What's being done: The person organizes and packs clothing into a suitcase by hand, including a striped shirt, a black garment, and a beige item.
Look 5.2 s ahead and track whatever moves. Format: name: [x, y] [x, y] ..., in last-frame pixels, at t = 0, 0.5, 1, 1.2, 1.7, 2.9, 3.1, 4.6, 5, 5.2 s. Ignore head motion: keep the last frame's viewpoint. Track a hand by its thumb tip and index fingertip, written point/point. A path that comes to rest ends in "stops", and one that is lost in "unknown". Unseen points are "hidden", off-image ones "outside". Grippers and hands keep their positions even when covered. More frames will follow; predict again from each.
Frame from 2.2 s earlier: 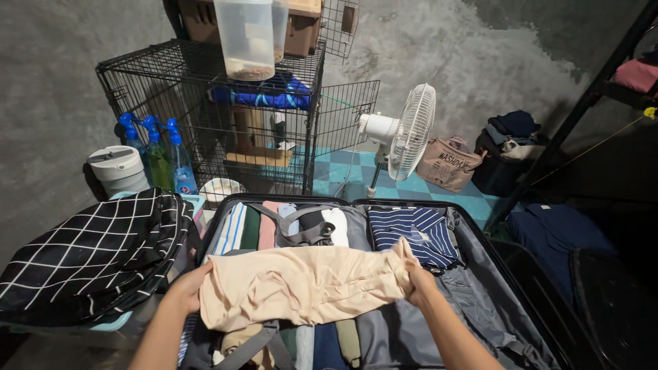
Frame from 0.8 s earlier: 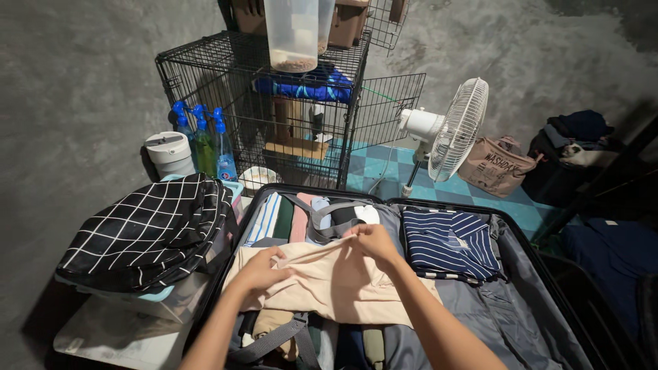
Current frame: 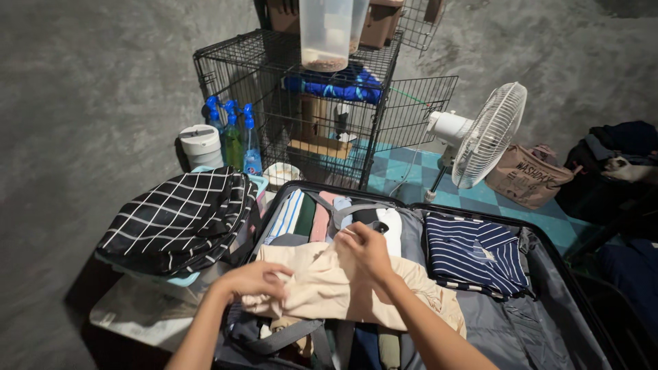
beige shirt: [339, 284] [343, 289] [341, 292] [342, 291] [330, 303] [340, 250] [335, 252] [336, 290] [338, 296] [341, 296]
left hand: [280, 295]/[291, 277] [293, 293]/[302, 277] [302, 318]/[313, 304] [303, 303]/[307, 298] [287, 234]/[290, 227] [280, 173]/[278, 169] [286, 176]/[286, 174] [274, 234]/[265, 243] [273, 278]/[273, 281] [267, 264]/[262, 258]
right hand: [342, 236]/[344, 233] [334, 269]/[328, 275] [341, 307]/[342, 308] [337, 348]/[335, 316] [353, 320]/[349, 310] [430, 229]/[425, 227] [427, 242]/[430, 239] [449, 305]/[456, 316] [437, 332]/[436, 314] [445, 329]/[441, 317]

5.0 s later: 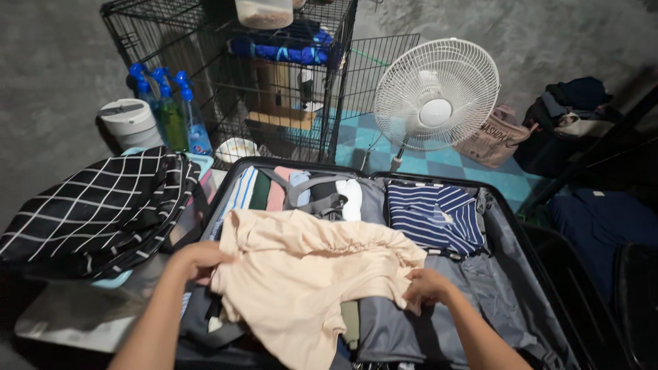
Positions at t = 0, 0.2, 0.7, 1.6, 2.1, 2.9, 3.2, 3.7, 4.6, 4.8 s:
beige shirt: [306, 271] [310, 270] [312, 278] [311, 286] [313, 278] [304, 277] [303, 276] [304, 279] [307, 289] [302, 280]
left hand: [236, 259]/[237, 262] [228, 245]/[223, 240] [230, 263]/[210, 249] [265, 262]/[264, 260] [237, 218]/[229, 214] [260, 235]/[255, 218] [265, 251]/[243, 259] [265, 226]/[255, 210] [275, 278]/[273, 268] [261, 331]/[267, 307]
right hand: [405, 296]/[404, 279] [412, 292]/[410, 281] [414, 306]/[421, 283] [387, 266]/[381, 262] [414, 256]/[406, 249] [327, 251]/[320, 243] [295, 250]/[302, 252] [288, 230]/[292, 227] [335, 298]/[340, 290] [342, 336]/[320, 301]

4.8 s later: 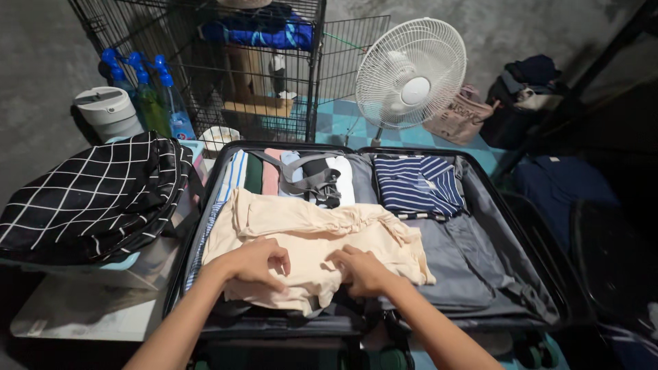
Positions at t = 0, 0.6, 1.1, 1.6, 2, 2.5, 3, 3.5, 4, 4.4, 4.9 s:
beige shirt: [311, 245] [317, 243] [308, 233] [312, 237] [308, 236] [314, 241] [311, 239] [311, 238] [314, 240] [299, 235] [304, 239]
left hand: [278, 291]/[280, 271] [266, 216]/[256, 225] [256, 223]/[242, 208] [230, 255]/[233, 232] [294, 214]/[277, 200] [285, 200]/[284, 196] [277, 211]/[289, 190] [258, 223]/[261, 218] [299, 237]/[302, 210] [357, 241]/[358, 216] [368, 230]/[364, 216]
right hand: [351, 290]/[328, 262] [337, 222]/[339, 238] [311, 210]/[316, 202] [302, 210]/[318, 196] [344, 247]/[355, 238] [402, 257]/[396, 248] [340, 217]/[339, 202] [310, 240]/[309, 234] [354, 235]/[359, 221] [394, 245]/[398, 244] [396, 255]/[397, 257]

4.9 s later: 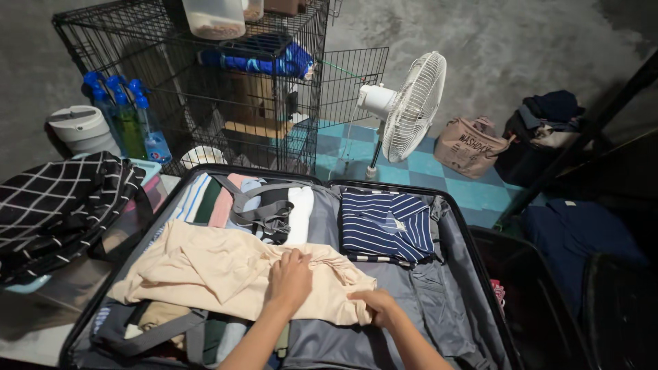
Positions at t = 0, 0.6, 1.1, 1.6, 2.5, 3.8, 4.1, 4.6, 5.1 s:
beige shirt: [245, 273] [226, 266] [199, 267] [192, 264] [200, 272] [205, 269] [210, 251] [193, 230] [209, 271]
left hand: [310, 270]/[309, 253] [254, 201]/[283, 217] [164, 248]/[178, 238] [141, 276]/[150, 271] [168, 230]/[166, 235] [141, 268]/[151, 283] [186, 214]/[193, 201] [152, 240]/[168, 223] [194, 227]/[185, 234]
right hand: [351, 296]/[355, 297] [283, 232]/[286, 216] [174, 266]/[173, 237] [161, 269]/[174, 243] [186, 258]/[194, 237] [143, 323]/[161, 268] [200, 233]/[202, 219] [226, 186]/[208, 187] [248, 222]/[255, 228]

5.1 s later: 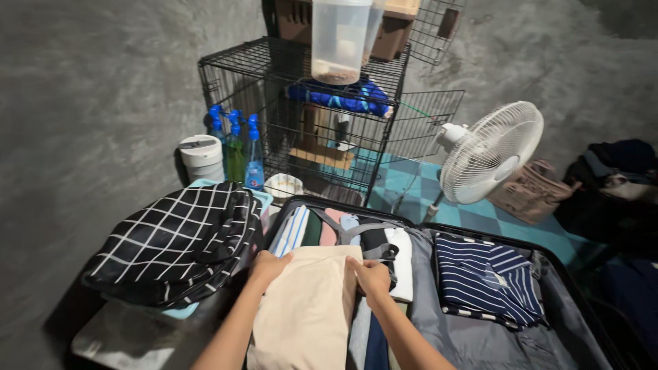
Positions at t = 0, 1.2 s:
beige shirt: [305, 306] [414, 248]
left hand: [290, 258]/[278, 263] [337, 228]/[368, 240]
right hand: [351, 260]/[354, 267] [462, 244]/[444, 235]

